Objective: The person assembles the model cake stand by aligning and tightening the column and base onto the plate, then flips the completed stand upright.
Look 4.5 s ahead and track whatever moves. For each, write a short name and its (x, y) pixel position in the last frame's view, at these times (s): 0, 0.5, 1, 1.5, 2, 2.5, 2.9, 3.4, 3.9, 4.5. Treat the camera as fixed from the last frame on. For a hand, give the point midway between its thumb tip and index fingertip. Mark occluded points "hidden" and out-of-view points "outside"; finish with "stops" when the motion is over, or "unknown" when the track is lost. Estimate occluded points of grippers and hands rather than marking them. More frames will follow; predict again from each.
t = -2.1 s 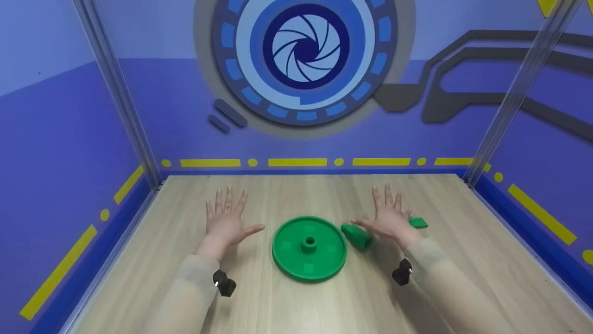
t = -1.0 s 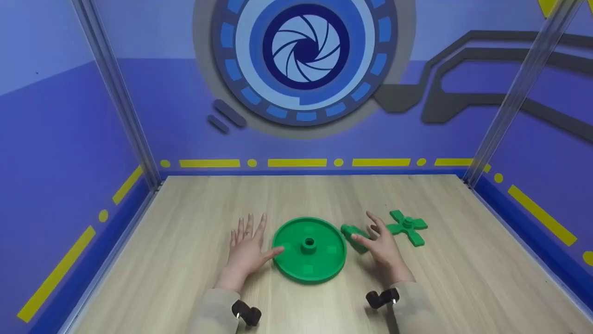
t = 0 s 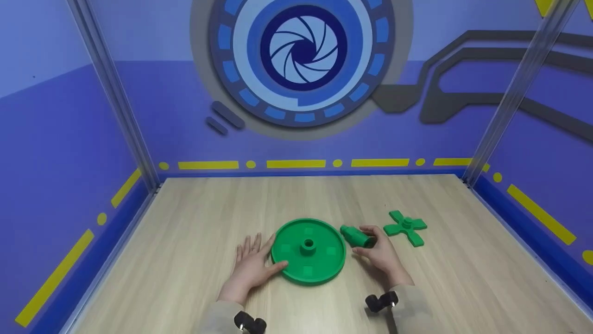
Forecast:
green cylindrical column: (358, 237) (359, 234) (356, 229) (354, 226) (337, 224) (314, 227) (311, 230) stops
right hand: (360, 241) (365, 238) (364, 229) (361, 224) (345, 219) (321, 223) (316, 226) (315, 229) stops

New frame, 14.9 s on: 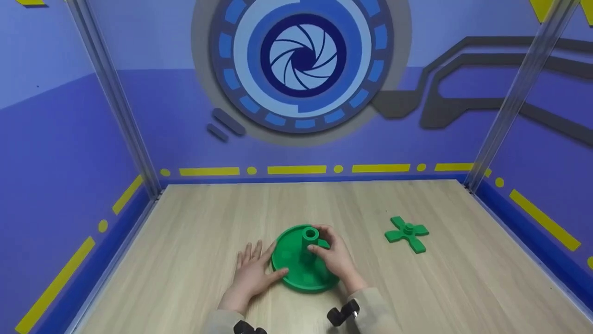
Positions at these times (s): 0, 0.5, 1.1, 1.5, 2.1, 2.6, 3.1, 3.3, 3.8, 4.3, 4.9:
right hand: (313, 239) (313, 239) (313, 239) (313, 239) (332, 231) (392, 227) (420, 240) (419, 242) (418, 245) (422, 241) (418, 237)

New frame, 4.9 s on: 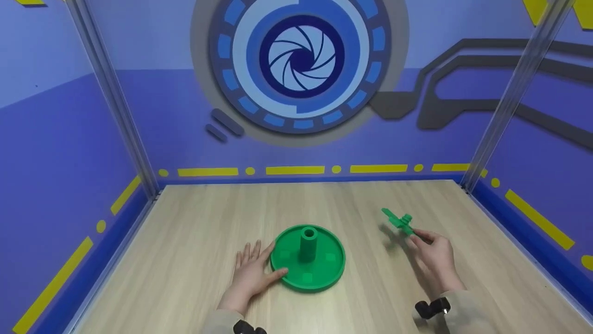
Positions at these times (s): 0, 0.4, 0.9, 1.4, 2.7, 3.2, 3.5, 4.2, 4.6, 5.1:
green cross-shaped base: (399, 223) (396, 223) (389, 223) (377, 225) (321, 219) (310, 224) (309, 226) stops
right hand: (416, 236) (414, 233) (410, 230) (401, 226) (345, 216) (332, 221) (330, 224) (331, 229) (330, 235) (327, 242)

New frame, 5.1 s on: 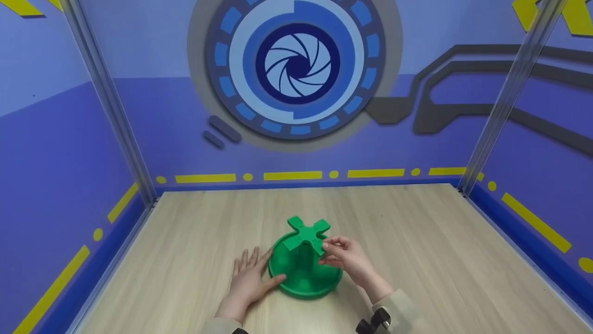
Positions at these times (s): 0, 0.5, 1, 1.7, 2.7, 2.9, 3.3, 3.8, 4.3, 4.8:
right hand: (324, 247) (325, 248) (332, 228) (328, 236) (326, 247) (324, 248) (320, 249) (316, 252) (337, 227) (328, 227)

